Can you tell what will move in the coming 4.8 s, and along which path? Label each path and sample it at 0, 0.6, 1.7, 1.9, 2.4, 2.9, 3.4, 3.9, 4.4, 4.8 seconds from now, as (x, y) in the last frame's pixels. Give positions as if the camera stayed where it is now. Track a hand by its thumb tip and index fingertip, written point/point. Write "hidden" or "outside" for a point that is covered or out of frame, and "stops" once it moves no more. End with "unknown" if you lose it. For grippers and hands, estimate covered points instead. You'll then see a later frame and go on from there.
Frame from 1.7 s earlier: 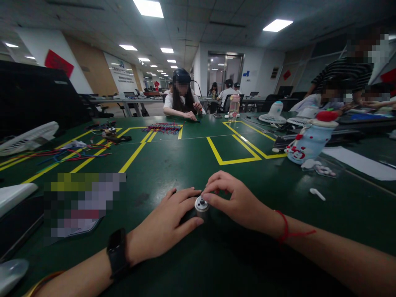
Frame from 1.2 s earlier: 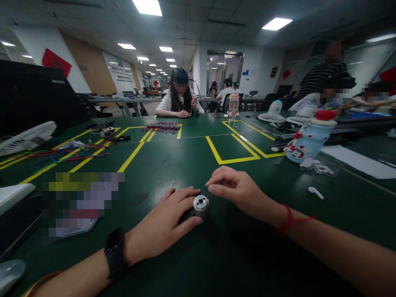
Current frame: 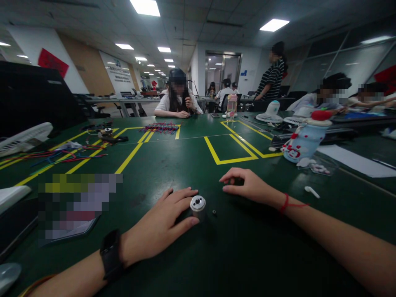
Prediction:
small dark metal gear: (214, 212) (194, 198) (193, 197) (198, 186) (215, 203) (216, 212) (216, 212) (205, 190) (197, 193) (211, 192)
left hand: (194, 219)/(203, 201) (195, 217)/(205, 197) (193, 216)/(201, 199) (194, 216)/(201, 201) (200, 218)/(207, 201) (198, 217)/(206, 200) (198, 217)/(206, 200) (194, 216)/(203, 196) (196, 217)/(209, 190) (207, 215)/(217, 193)
right hand: (224, 191)/(220, 183) (195, 201)/(192, 199) (198, 197)/(195, 188) (199, 190)/(197, 190) (218, 205)/(215, 203) (222, 197)/(217, 193) (234, 170)/(232, 173) (208, 194)/(204, 190) (208, 195)/(195, 193) (245, 154)/(240, 162)

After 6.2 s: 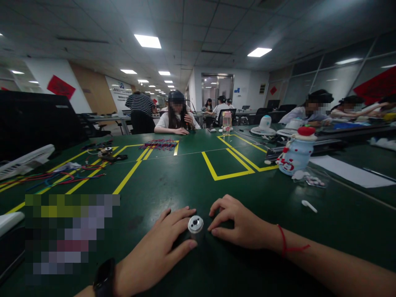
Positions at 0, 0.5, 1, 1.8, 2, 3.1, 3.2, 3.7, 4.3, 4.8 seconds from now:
small dark metal gear: (210, 231) (209, 233) (195, 217) (191, 225) (191, 225) (191, 225) (191, 225) (205, 235) (190, 223) (184, 231)
left hand: (193, 242)/(200, 224) (191, 242)/(198, 223) (187, 244)/(196, 226) (188, 243)/(195, 224) (189, 242)/(196, 225) (189, 246)/(197, 226) (188, 247)/(196, 227) (188, 246)/(195, 226) (187, 247)/(196, 225) (184, 261)/(195, 237)
right hand: (215, 236)/(210, 233) (226, 188)/(224, 191) (196, 222)/(195, 218) (223, 185)/(221, 189) (218, 192)/(217, 195) (214, 209)/(212, 207) (221, 194)/(221, 196) (209, 240)/(206, 233) (191, 226)/(190, 223) (185, 243)/(181, 241)

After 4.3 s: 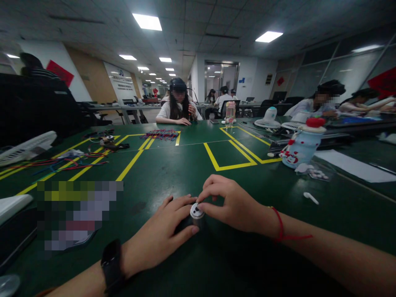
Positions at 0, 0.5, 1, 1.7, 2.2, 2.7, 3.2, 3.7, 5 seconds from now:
small dark metal gear: (198, 204) (191, 211) (184, 220) (191, 219) (185, 213) (207, 220) (215, 223) (202, 200) (194, 211)
left hand: (195, 228)/(204, 207) (192, 242)/(204, 218) (182, 246)/(196, 219) (186, 245)/(197, 220) (184, 239)/(195, 217) (190, 228)/(197, 210) (195, 228)/(203, 210) (190, 230)/(197, 212) (192, 229)/(200, 212)
right hand: (201, 206)/(199, 203) (196, 222)/(190, 221) (182, 229)/(182, 224) (230, 178)/(228, 180) (184, 217)/(185, 212) (211, 225)/(206, 218) (231, 182)/(229, 183) (205, 205)/(202, 202) (199, 211)/(195, 205)

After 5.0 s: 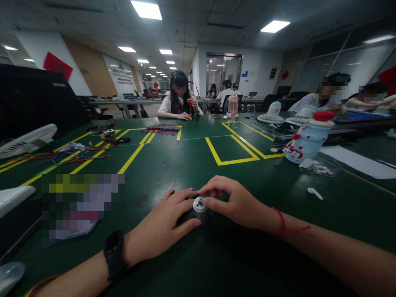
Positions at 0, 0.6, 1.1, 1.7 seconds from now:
small dark metal gear: (200, 201) (222, 210) (224, 212) (223, 214)
right hand: (206, 202)/(201, 195) (227, 214)/(223, 211) (240, 171)/(237, 172) (229, 220)/(224, 213)

